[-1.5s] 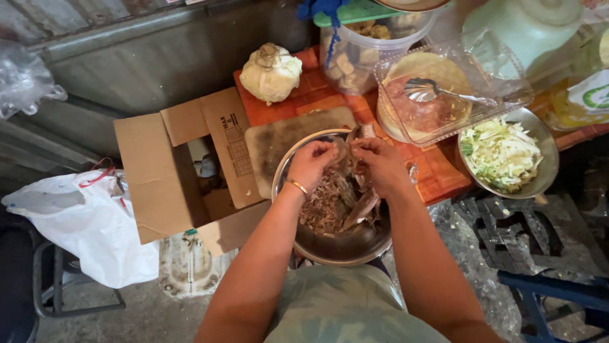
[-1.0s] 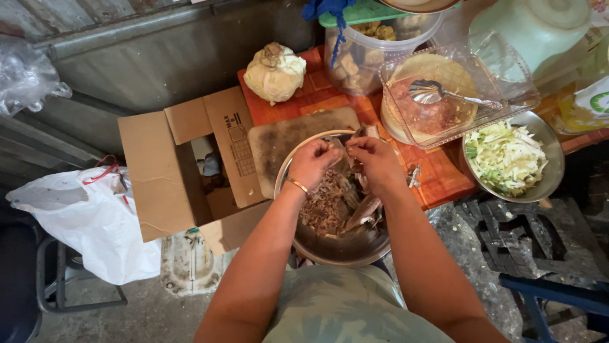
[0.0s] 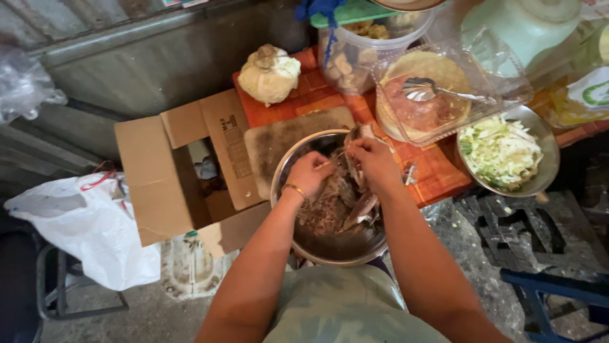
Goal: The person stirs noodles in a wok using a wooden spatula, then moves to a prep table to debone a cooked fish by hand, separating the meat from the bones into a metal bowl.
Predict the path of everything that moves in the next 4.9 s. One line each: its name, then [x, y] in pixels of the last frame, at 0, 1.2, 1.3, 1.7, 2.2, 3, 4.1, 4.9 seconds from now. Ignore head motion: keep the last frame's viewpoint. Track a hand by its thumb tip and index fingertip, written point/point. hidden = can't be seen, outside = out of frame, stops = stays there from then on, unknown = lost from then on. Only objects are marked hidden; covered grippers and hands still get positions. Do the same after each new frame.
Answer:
piece of cooked fish meat: [338, 162] [334, 165] [329, 162] [319, 167] [320, 171] [326, 180] [328, 174] [334, 177]
left hand: [331, 168]/[324, 165] [324, 150]/[320, 153] [328, 155]/[320, 152] [313, 153]/[307, 147] [313, 155]/[308, 152] [311, 165]/[308, 164] [319, 160]/[319, 160] [318, 164]/[318, 162]
right hand: [351, 148]/[350, 151] [339, 181]/[343, 177] [336, 183]/[338, 173] [339, 182]/[333, 182] [341, 187]/[340, 185] [387, 174]/[386, 169] [344, 192]/[341, 183] [352, 178]/[349, 173]

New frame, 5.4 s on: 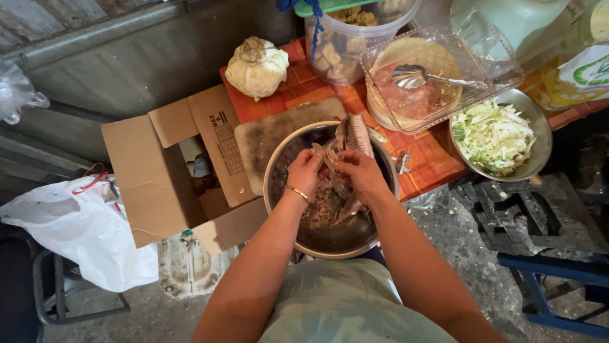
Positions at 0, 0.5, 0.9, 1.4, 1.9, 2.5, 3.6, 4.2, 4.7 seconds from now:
piece of cooked fish meat: [330, 158] [326, 159] [326, 159] [325, 162] [320, 168] [327, 160] [326, 165] [325, 169] [324, 172]
left hand: [318, 152]/[320, 155] [318, 155]/[317, 162] [319, 163]/[319, 166] [319, 164]/[317, 164] [308, 160]/[309, 160] [325, 165]/[324, 159] [315, 169]/[314, 165] [314, 165]/[319, 164] [317, 171]/[319, 168]
right hand: [338, 164]/[338, 157] [330, 166]/[332, 169] [329, 165]/[332, 160] [331, 165]/[334, 162] [333, 169]/[331, 169] [334, 163]/[335, 156] [332, 165]/[329, 160] [326, 174]/[327, 168] [326, 175]/[327, 170]

